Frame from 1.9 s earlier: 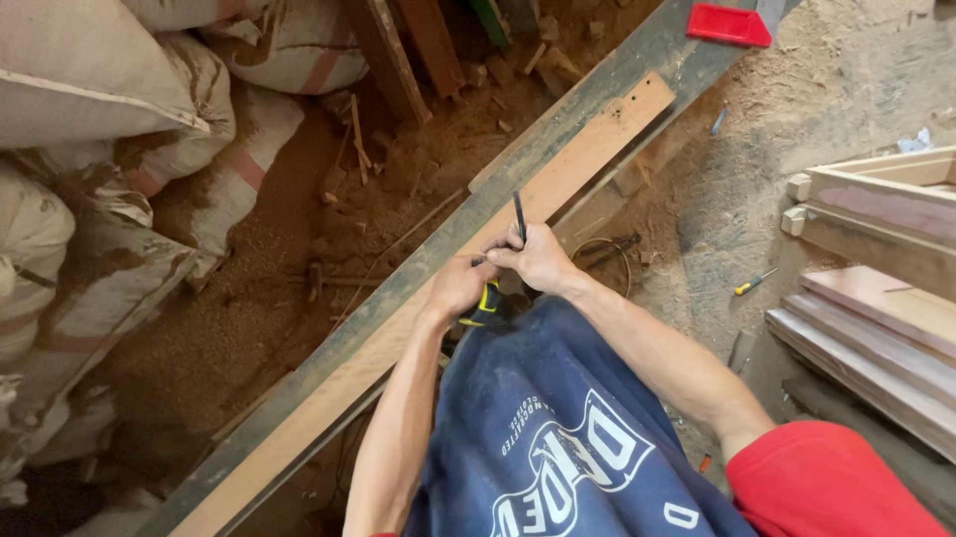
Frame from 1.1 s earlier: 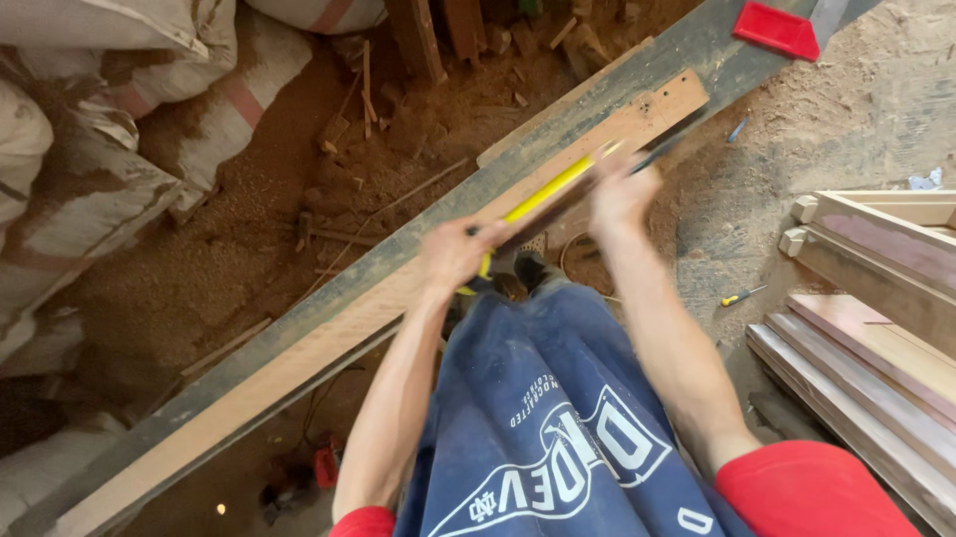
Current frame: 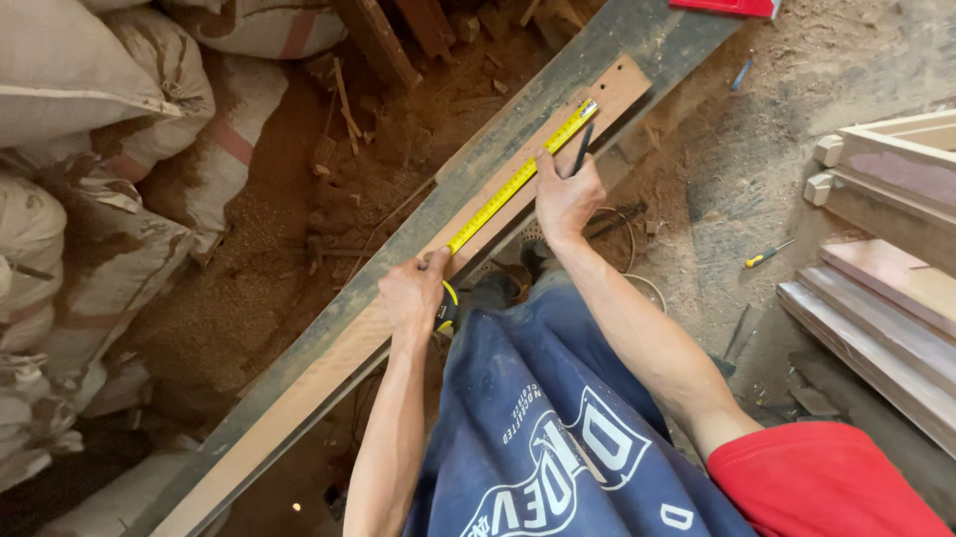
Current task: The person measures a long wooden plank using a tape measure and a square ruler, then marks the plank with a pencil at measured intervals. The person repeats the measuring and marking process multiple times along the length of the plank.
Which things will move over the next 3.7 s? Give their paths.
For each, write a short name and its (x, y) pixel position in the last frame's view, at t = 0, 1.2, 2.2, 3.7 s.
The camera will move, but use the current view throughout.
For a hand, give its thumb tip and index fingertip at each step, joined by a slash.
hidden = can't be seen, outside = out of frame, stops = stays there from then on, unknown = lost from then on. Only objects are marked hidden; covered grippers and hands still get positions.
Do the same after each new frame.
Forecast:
black and yellow tape measure: (442, 306) (437, 281) (322, 382) (213, 443)
black pencil: (581, 149) (473, 181) (515, 168) (271, 318)
left hand: (446, 250)/(427, 267) (437, 228)/(418, 243) (304, 354)/(296, 357) (187, 419)/(185, 421)
right hand: (543, 152)/(559, 173) (466, 204)/(484, 199) (522, 197)/(534, 197) (285, 337)/(291, 328)

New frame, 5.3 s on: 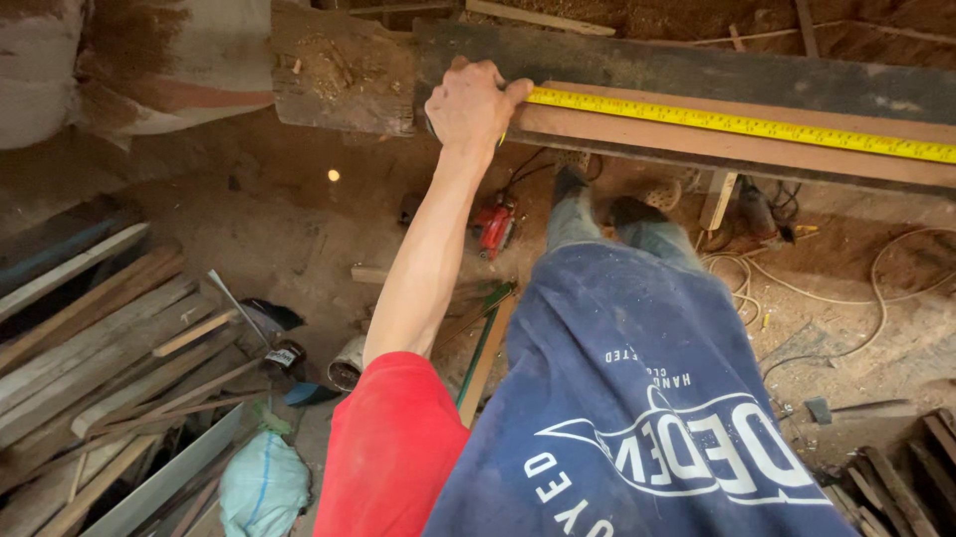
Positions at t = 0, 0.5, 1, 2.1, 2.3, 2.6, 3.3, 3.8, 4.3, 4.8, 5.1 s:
long wooden plank with green edge: (807, 155) (807, 155) (807, 155) (807, 155) (807, 155) (807, 155) (807, 155) (807, 155) (738, 177) (761, 168) (755, 171)
black and yellow tape measure: (471, 127) (475, 133) (475, 126) (466, 132) (468, 139) (470, 155) (573, 237) (622, 206) (760, 199) stops
black pencil: hidden hidden hidden hidden hidden hidden (800, 215) (679, 197) (838, 223) (846, 227) (838, 224)
left hand: (527, 88)/(497, 85) (534, 98)/(501, 96) (536, 100)/(504, 96) (526, 98)/(494, 98) (527, 102)/(495, 101) (513, 115)/(478, 111) (625, 222)/(594, 203) (637, 153)/(613, 165) (597, 167)/(616, 136) (623, 149)/(637, 133) (624, 158)/(639, 135)

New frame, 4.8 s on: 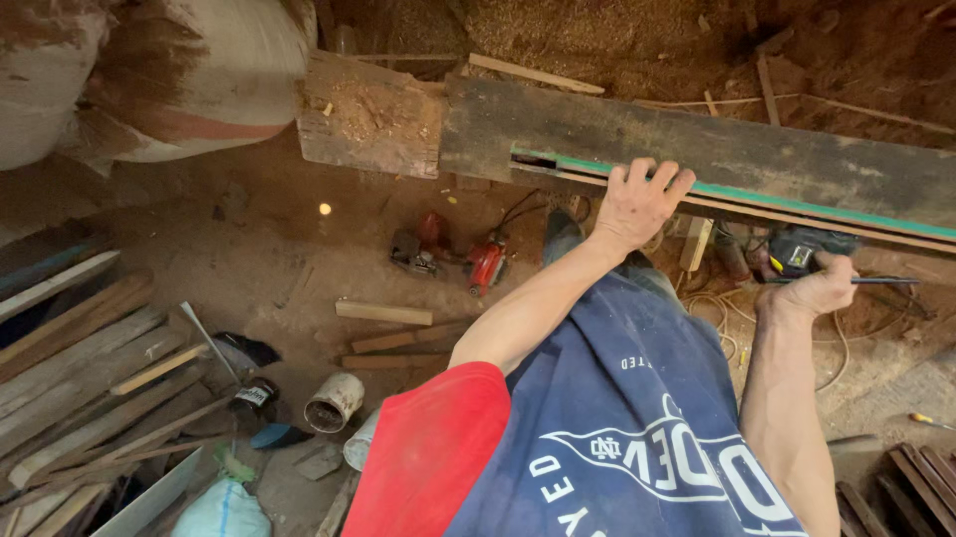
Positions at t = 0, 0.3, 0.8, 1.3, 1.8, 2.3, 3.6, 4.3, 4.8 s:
long wooden plank with green edge: (799, 216) (793, 218) (781, 207) (796, 187) (783, 199) (883, 183) outside outside outside
black and yellow tape measure: (802, 251) (796, 251) (804, 239) (775, 223) (809, 224) (753, 198) outside outside outside
black pencil: (878, 280) (872, 277) (880, 268) (856, 234) (898, 241) (844, 212) outside outside outside
left hand: (666, 185)/(683, 171) (666, 194)/(685, 174) (675, 182)/(684, 167) (675, 205)/(708, 136) (691, 208)/(696, 183) (653, 193)/(660, 150) (714, 259)/(712, 175) (928, 276)/outside outside
right hand: (821, 253)/(826, 242) (823, 246)/(823, 235) (832, 235)/(824, 225) (798, 212)/(803, 204) (834, 215)/(832, 206) (797, 191)/(789, 189) outside outside outside

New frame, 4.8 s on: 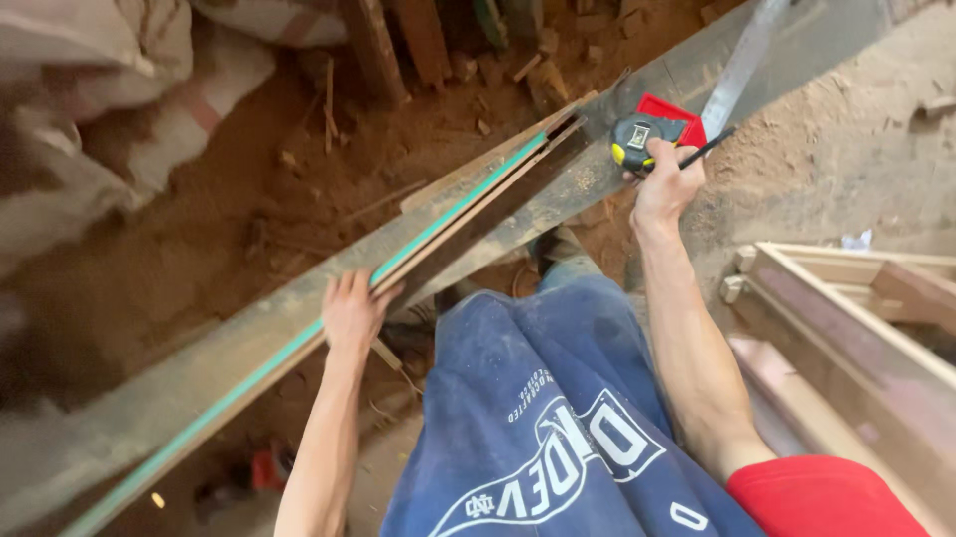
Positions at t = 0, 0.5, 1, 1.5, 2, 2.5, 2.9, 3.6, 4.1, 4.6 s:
long wooden plank with green edge: (306, 343) (333, 298) (324, 289) (326, 283) (346, 290) (337, 297) (325, 303) (321, 286) (320, 296) (317, 278)
black and yellow tape measure: (639, 142) (648, 128) (631, 141) (687, 130) (672, 86) stops
black pencil: (705, 148) (713, 126) (685, 119) (754, 131) (678, 146) (610, 160) (612, 162) (620, 161) (715, 126) (719, 139)
steel square ruler with red handle: (732, 87) (732, 87) (732, 87) (732, 87) (732, 87) (732, 87) (732, 87) (732, 87) (695, 18) (720, 52)
left hand: (399, 289)/(372, 274) (485, 210)/(460, 193) (492, 215)/(470, 194) (492, 213)/(466, 191) (488, 220)/(458, 197) (481, 235)/(469, 211) (472, 228)/(469, 204) (477, 219)/(472, 194) (489, 222)/(467, 202) (477, 205)/(451, 178)
right hand: (658, 141)/(667, 159) (664, 123)/(680, 140) (646, 133)/(662, 143) (705, 131)/(713, 141) (651, 143)/(668, 142) (589, 175)/(598, 147) (590, 173)/(596, 148) (596, 168)/(604, 145) (675, 124)/(709, 117) (685, 143)/(689, 148)

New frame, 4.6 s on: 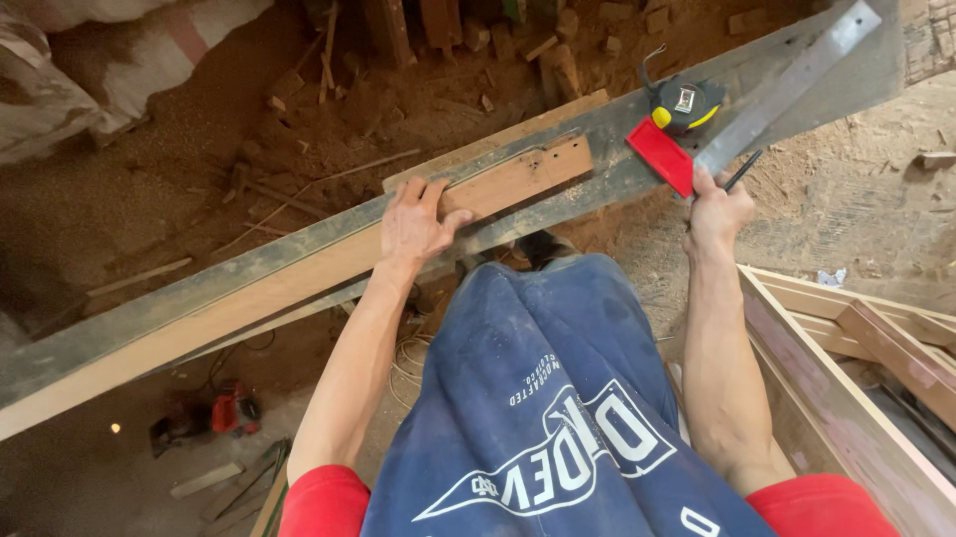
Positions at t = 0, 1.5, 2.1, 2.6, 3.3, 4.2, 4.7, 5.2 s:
long wooden plank with green edge: (291, 283) (246, 276) (251, 276) (250, 281) (227, 367) (171, 415) (210, 408) (202, 395)
black pencil: (741, 170) (593, 171) (632, 168) (587, 187) (538, 200) hidden hidden hidden
steel square ruler with red handle: (747, 127) (443, 140) (526, 122) (470, 138) (345, 275) hidden hidden (343, 314)
left hand: (469, 217)/(444, 184) (421, 240)/(397, 189) (405, 238)/(392, 208) (411, 237)/(402, 207) (437, 240)/(402, 223) (320, 289)/(283, 317) (333, 298)/(319, 329) (345, 305)/(353, 303)
right hand: (703, 168)/(706, 173) (540, 196)/(563, 187) (579, 189)/(603, 187) (566, 211)/(597, 186) (525, 243)/(545, 179) unknown

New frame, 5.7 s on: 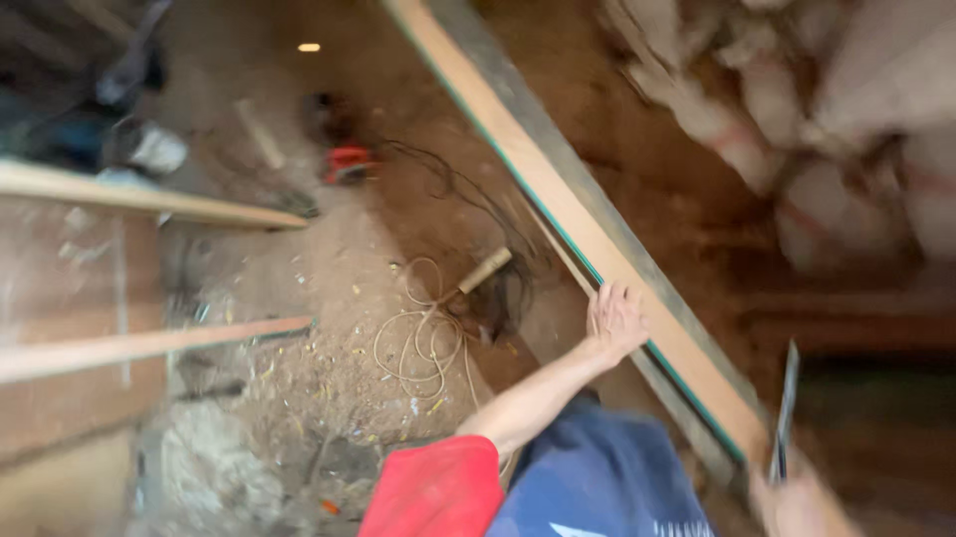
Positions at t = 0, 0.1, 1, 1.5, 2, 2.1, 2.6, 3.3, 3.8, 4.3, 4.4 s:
long wooden plank with green edge: (583, 231) (629, 231) (835, 446) (830, 466) outside stops
black pencil: (781, 459) (775, 423) outside outside outside outside outside outside outside outside outside
steel square ruler with red handle: (786, 415) (785, 367) outside outside (845, 525) (838, 516) (833, 528) (833, 533) stops
left hand: (645, 316)/(634, 291) (682, 342)/(684, 311) (694, 399)/(747, 381) (719, 395)/(744, 393) outside/(792, 530) outside outside outside stops
right hand: (746, 402)/(780, 414) (740, 416)/(774, 424) outside outside outside/(787, 533) outside/(781, 531) outside outside outside outside outside

